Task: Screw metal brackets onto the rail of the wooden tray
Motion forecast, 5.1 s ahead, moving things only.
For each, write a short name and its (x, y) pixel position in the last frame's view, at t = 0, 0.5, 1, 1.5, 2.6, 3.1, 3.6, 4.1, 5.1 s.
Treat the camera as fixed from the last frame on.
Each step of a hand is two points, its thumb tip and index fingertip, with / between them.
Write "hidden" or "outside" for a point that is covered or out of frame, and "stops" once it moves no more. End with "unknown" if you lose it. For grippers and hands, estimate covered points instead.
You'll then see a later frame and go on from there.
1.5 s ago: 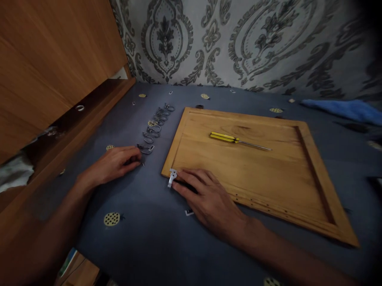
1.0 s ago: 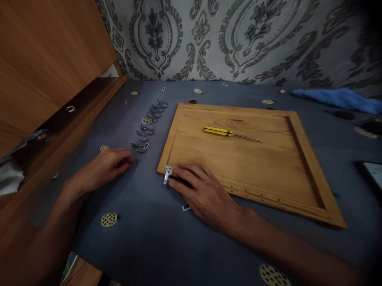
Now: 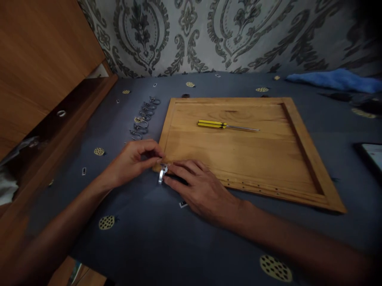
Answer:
small dark screw: (164, 160) (164, 165) (165, 165) (163, 164) (172, 160) (172, 160) hidden hidden (163, 164)
left hand: (161, 159)/(163, 160) (165, 165)/(166, 166) (166, 163)/(165, 167) (165, 163)/(162, 166) (165, 189)/(168, 168) (167, 186)/(166, 169) stops
right hand: (173, 183)/(164, 179) (173, 184)/(165, 178) (174, 184)/(164, 178) (174, 183)/(164, 177) (172, 185)/(164, 179) (178, 177)/(164, 175) (172, 159)/(171, 163) (175, 158)/(175, 161) (167, 163)/(158, 154)

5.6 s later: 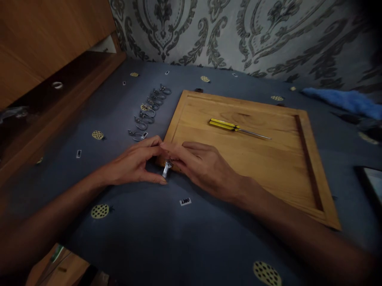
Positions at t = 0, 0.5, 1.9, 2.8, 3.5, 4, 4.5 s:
yellow and black screwdriver: (236, 129) (236, 129) (236, 129) (236, 129) (222, 130) (220, 126) (230, 125)
left hand: (171, 182)/(165, 165) (173, 182)/(164, 166) (170, 182)/(168, 163) (169, 181)/(167, 162) (157, 170)/(164, 158) (169, 180)/(166, 162) (169, 183)/(166, 163)
right hand: (173, 159)/(158, 148) (170, 158)/(160, 151) (173, 162)/(174, 164) (203, 134)/(195, 132) (215, 131)/(207, 129) (210, 130)/(211, 124) (221, 126)/(219, 120)

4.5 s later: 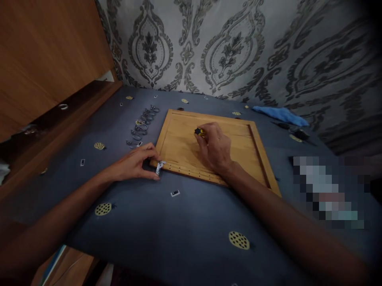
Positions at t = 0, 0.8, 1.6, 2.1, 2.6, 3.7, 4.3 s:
yellow and black screwdriver: (201, 133) (207, 134) (187, 118) (171, 130) (169, 132) (167, 134) (162, 134)
right hand: (197, 134)/(195, 130) (200, 135)/(197, 129) (186, 108)/(185, 116) (170, 126)/(169, 127) (168, 130)/(167, 130) (165, 133)/(167, 134) (148, 137)/(165, 137)

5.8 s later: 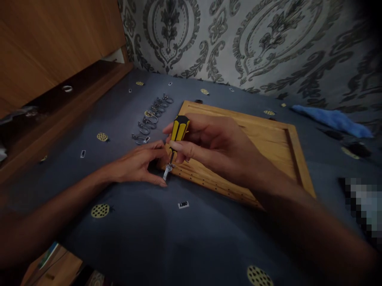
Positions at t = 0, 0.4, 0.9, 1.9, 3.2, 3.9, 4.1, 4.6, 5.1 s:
yellow and black screwdriver: (175, 141) (183, 134) (180, 138) (177, 142) (178, 138) (178, 139) (176, 138) (183, 132) (178, 137)
right hand: (162, 148)/(184, 149) (162, 140)/(182, 139) (160, 143)/(175, 143) (160, 147)/(176, 140) (161, 143)/(182, 144) (159, 145)/(178, 140) (161, 144)/(178, 141) (165, 134)/(183, 132) (160, 141)/(180, 140)

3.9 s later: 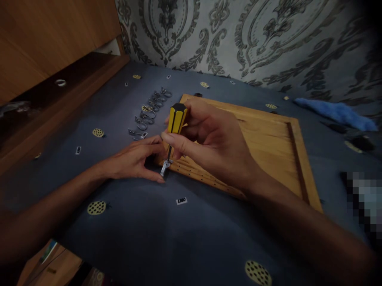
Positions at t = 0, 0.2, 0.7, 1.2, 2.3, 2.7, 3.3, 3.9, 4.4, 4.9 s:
yellow and black screwdriver: (174, 132) (172, 131) (179, 125) (174, 130) (179, 127) (180, 128) (176, 132) (194, 118) (182, 130) (183, 134)
right hand: (153, 139)/(174, 133) (155, 137)/(173, 134) (159, 127)/(180, 125) (154, 134)/(176, 134) (153, 130)/(180, 136) (156, 127)/(182, 134) (156, 134)/(178, 132) (157, 116)/(190, 123) (164, 124)/(188, 133) (170, 128)/(183, 134)

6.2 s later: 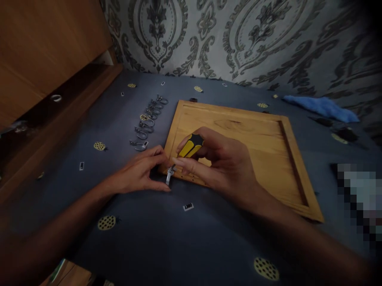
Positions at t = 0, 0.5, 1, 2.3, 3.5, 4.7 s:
yellow and black screwdriver: (186, 153) (208, 138) (194, 147) (195, 145) (198, 135) (188, 143)
right hand: (168, 160)/(185, 159) (181, 140)/(204, 141) (174, 151)/(197, 151) (173, 153)/(194, 153) (184, 132)/(192, 131) (135, 154)/(136, 158)

